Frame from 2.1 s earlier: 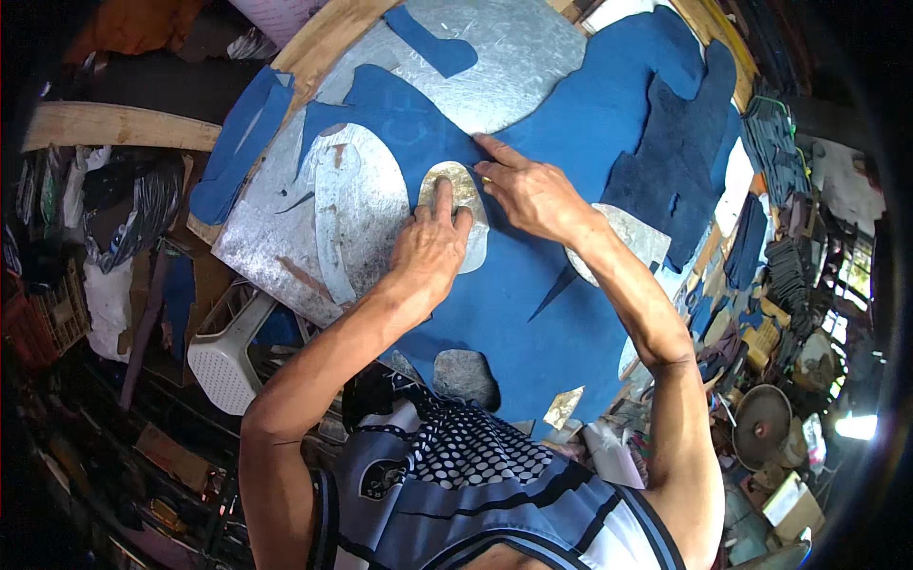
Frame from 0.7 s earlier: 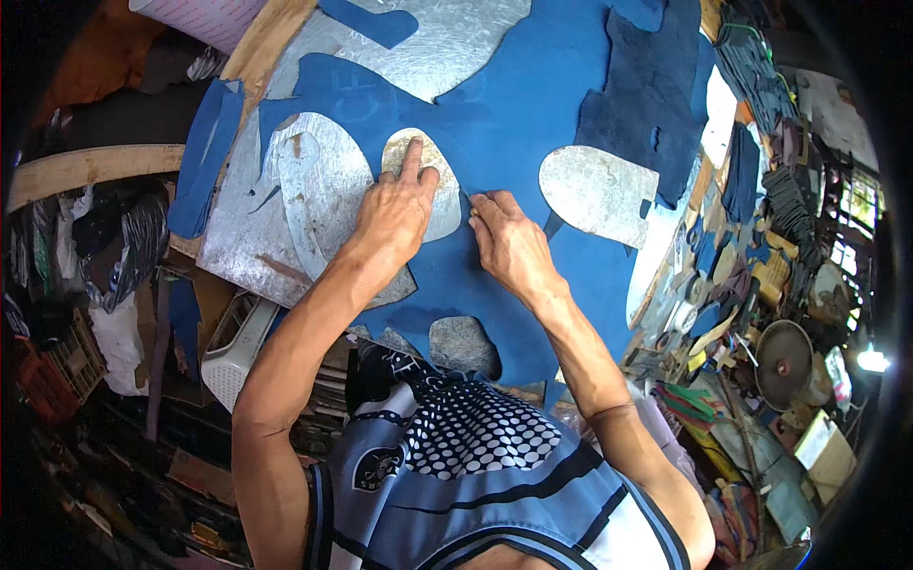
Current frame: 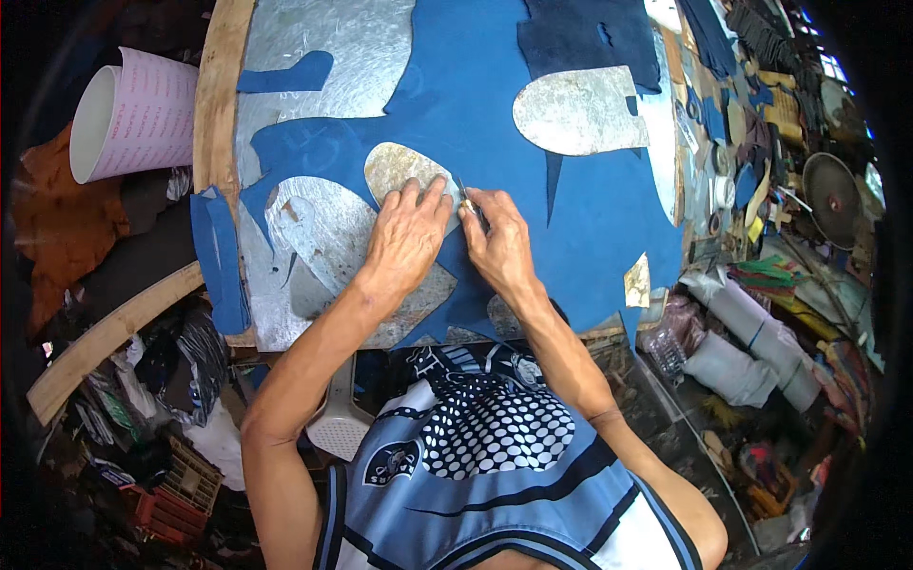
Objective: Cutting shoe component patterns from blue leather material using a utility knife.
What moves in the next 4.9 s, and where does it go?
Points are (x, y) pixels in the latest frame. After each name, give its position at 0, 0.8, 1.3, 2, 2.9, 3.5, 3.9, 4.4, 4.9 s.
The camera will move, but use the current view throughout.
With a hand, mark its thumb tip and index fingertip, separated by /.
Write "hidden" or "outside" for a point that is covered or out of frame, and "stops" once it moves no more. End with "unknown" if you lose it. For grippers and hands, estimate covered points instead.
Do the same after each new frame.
utility knife: (468, 204) (456, 204) (463, 203) (475, 222) (467, 247) (446, 228) (553, 222) (551, 222) (557, 234)
small oval metal template: (408, 182) (402, 183) (407, 186) (410, 187) (414, 186) (405, 191) (516, 174) stops
oval blue leather piece: hidden hidden hidden hidden hidden hidden (406, 177) (405, 181) (271, 133)
left hand: (430, 222)/(441, 192) (428, 218)/(439, 195) (428, 218)/(439, 199) (428, 219)/(452, 201) (433, 221)/(449, 202) (410, 230)/(386, 190) (382, 204)/(366, 178) (380, 156)/(367, 121) (247, 171)/(244, 159)
right hand: (466, 211)/(470, 192) (461, 207)/(464, 188) (473, 211)/(470, 193) (480, 229)/(480, 212) (466, 247)/(475, 229) (441, 228)/(466, 184) (534, 193)/(542, 183) (536, 206)/(549, 180) (543, 203)/(543, 186)

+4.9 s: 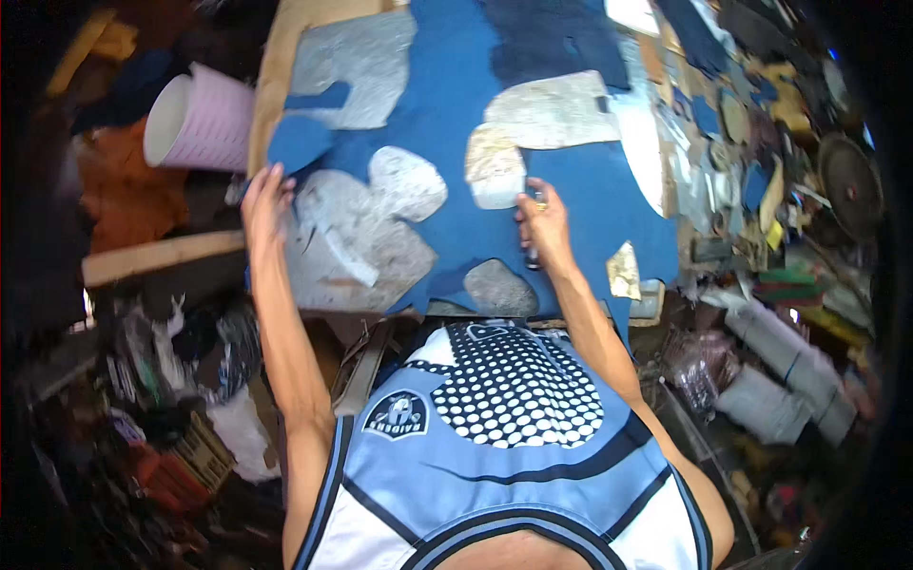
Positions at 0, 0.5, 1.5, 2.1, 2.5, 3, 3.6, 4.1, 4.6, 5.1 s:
utility knife: (534, 225) (573, 215) (748, 215) (754, 210) (655, 229) (428, 188) (382, 139) (381, 140) (444, 215) (427, 160)
oval blue leather piece: (300, 142) (549, 192) (745, 178) stops
irregular blue leather offcut: hidden hidden hidden hidden hidden hidden (354, 162) (354, 163) (323, 138) (367, 105)
left hand: (283, 169)/(283, 164) (532, 246)/(533, 238) (553, 282)/(560, 249) (584, 275)/(586, 245) (486, 230)/(483, 220) (529, 336)/(536, 267) (365, 140)/(362, 128) (369, 131)/(365, 128) (329, 97)/(330, 100) (331, 58)/(340, 62)
right hand: (515, 196)/(520, 185) (560, 210)/(550, 209) (754, 193)/(753, 193) (755, 184)/(750, 190) (652, 202)/(652, 192) (426, 200)/(430, 171) (387, 144)/(385, 132) (383, 150)/(385, 139) (432, 191)/(438, 188) (388, 137)/(403, 122)

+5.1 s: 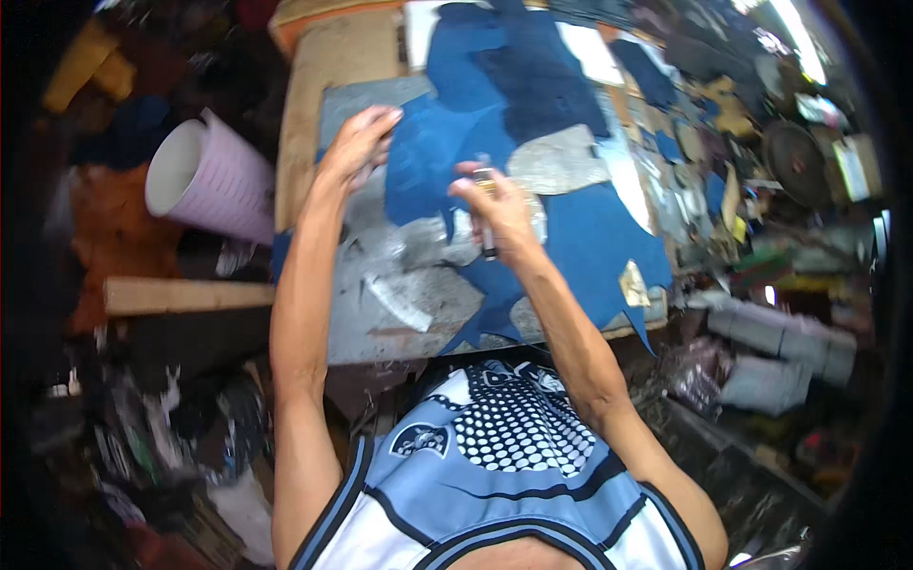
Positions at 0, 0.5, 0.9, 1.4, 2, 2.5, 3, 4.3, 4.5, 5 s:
utility knife: (485, 207) (624, 123) (651, 233) (588, 324) (627, 271) (644, 254) (637, 250) (605, 283) (539, 276) (505, 283)
large blue leather hide: (564, 228) (564, 228) (564, 228) (564, 228) (569, 250) (567, 236) (557, 228) (521, 264) stops
irregular blue leather offcut: (428, 160) (593, 93) hidden hidden hidden hidden hidden hidden hidden hidden
small four-sided metal template: (633, 285) (633, 285) (633, 285) (633, 285) (633, 285) (633, 285) (633, 285) (576, 279) (525, 289) (467, 280)
left hand: (393, 115)/(396, 120) (317, 213)/(325, 210) (307, 250)/(313, 242) (489, 292)/(480, 259) (476, 311)/(452, 286) (459, 267)/(442, 263) (450, 254)/(441, 243) (417, 322)/(405, 304) (401, 320)/(388, 303) (450, 281)/(437, 243)
right hand: (456, 187)/(457, 176) (612, 99)/(612, 103) (661, 208)/(657, 203) (581, 327)/(584, 314) (625, 276)/(631, 263) (637, 258)/(646, 239) (629, 258)/(639, 235) (593, 290)/(591, 279) (550, 275)/(536, 264) (500, 289)/(500, 264)

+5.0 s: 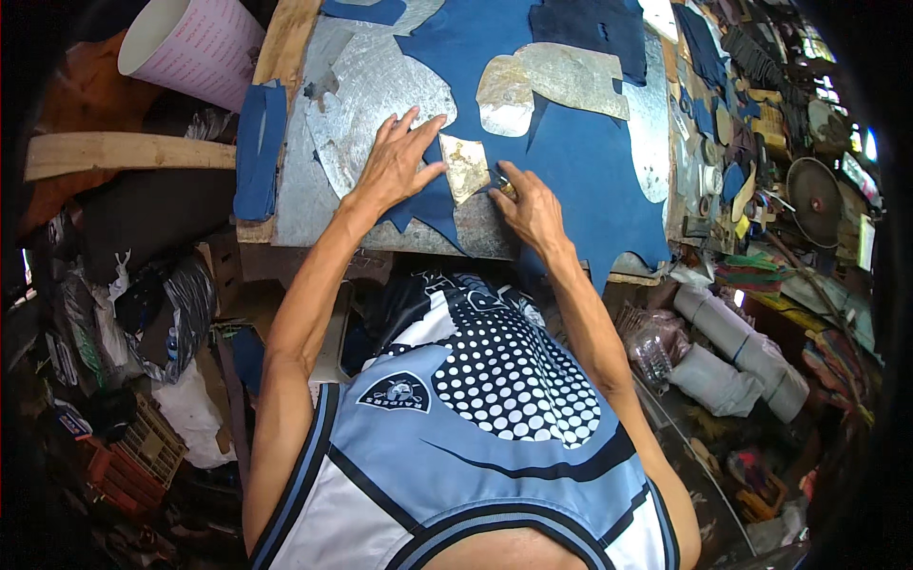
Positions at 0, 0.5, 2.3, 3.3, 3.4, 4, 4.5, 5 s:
utility knife: (505, 185) (488, 192) (455, 155) (447, 154) (451, 158) (467, 291) (441, 233) (554, 367)
small jagged blue leather scrap: hidden hidden (381, 215) (381, 215) (381, 215) (381, 215) (410, 229) hidden
left hand: (442, 165)/(439, 117) (435, 168)/(434, 125) (522, 187)/(484, 156) (517, 192)/(492, 150) (511, 193)/(490, 150) (437, 176)/(457, 166) (440, 152)/(466, 156) (428, 165)/(440, 165)
right hand: (497, 190)/(505, 162) (481, 199)/(483, 174) (449, 165)/(457, 156) (443, 160)/(449, 148) (448, 172)/(452, 159) (471, 275)/(475, 256) (456, 247)/(460, 234) (546, 364)/(557, 360)

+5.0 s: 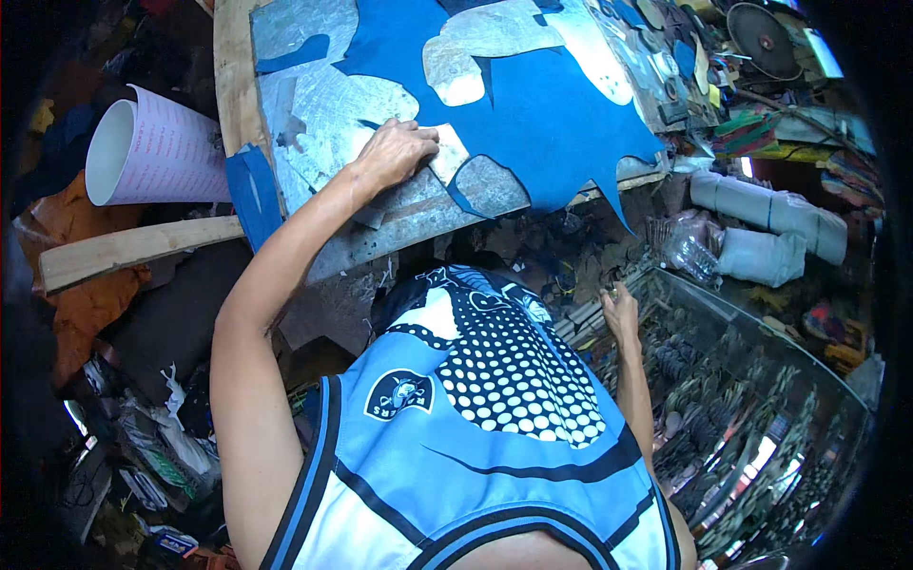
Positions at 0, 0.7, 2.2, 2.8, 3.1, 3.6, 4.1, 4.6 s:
utility knife: (611, 292) (652, 234) (661, 130) (667, 130) (667, 129) (660, 131) (651, 132) (663, 129)
small four-sided metal template: (447, 152) (400, 153) (340, 161) (350, 156) (343, 157) (338, 156) (329, 159) (324, 156)
left hand: (418, 155)/(428, 151) (410, 175)/(398, 160) (405, 161)/(328, 163) (416, 157)/(339, 157) (411, 158)/(336, 158) (405, 159)/(331, 158) (396, 160)/(322, 160) (392, 158)/(318, 161)
right hand: (602, 292)/(610, 286) (646, 239)/(653, 221) (673, 141)/(666, 125) (674, 142)/(668, 125) (666, 143)/(662, 125) (667, 143)/(664, 125) (661, 145)/(656, 128) (658, 146)/(652, 128)

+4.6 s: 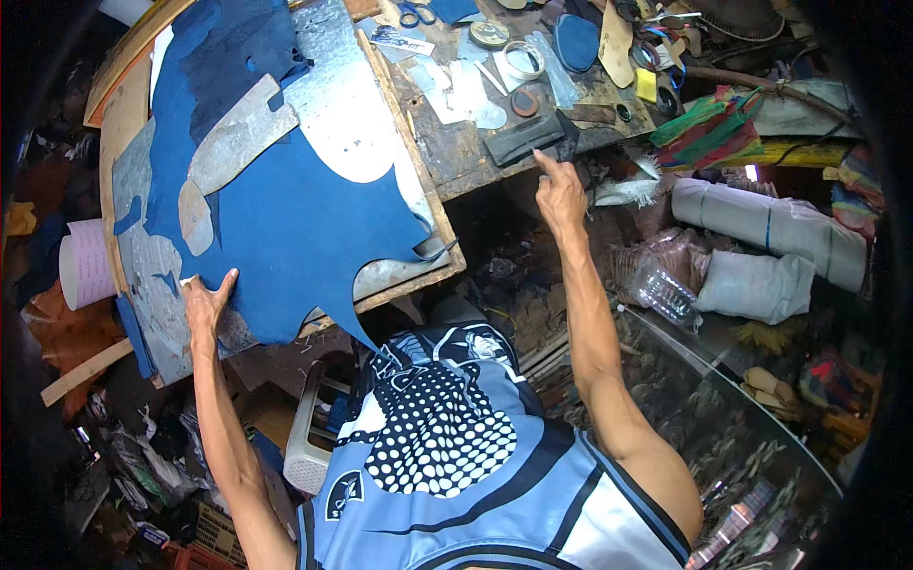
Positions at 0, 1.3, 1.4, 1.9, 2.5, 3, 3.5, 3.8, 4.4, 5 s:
utility knife: (541, 160) (516, 171) (492, 186) (497, 172) (471, 185) (437, 204) (424, 206) (439, 196) (434, 198) (403, 217)
small four-sided metal template: (187, 282) (177, 284) (178, 288) (170, 290) (163, 296) (159, 300) (155, 304) stops
left hand: (232, 274)/(192, 280) (221, 278)/(184, 281) (217, 281)/(181, 283) (209, 285)/(175, 286) (198, 291)/(167, 293) (193, 295)/(163, 297) (189, 297)/(160, 301) (188, 299)/(160, 301) stops
right hand: (535, 183)/(522, 163) (511, 195)/(495, 176) (502, 202)/(489, 180) (490, 188)/(494, 170) (461, 203)/(463, 185) (444, 210)/(449, 191) (425, 219)/(431, 198) (433, 214)/(437, 193) (427, 218)/(429, 197) (415, 225)/(415, 203)

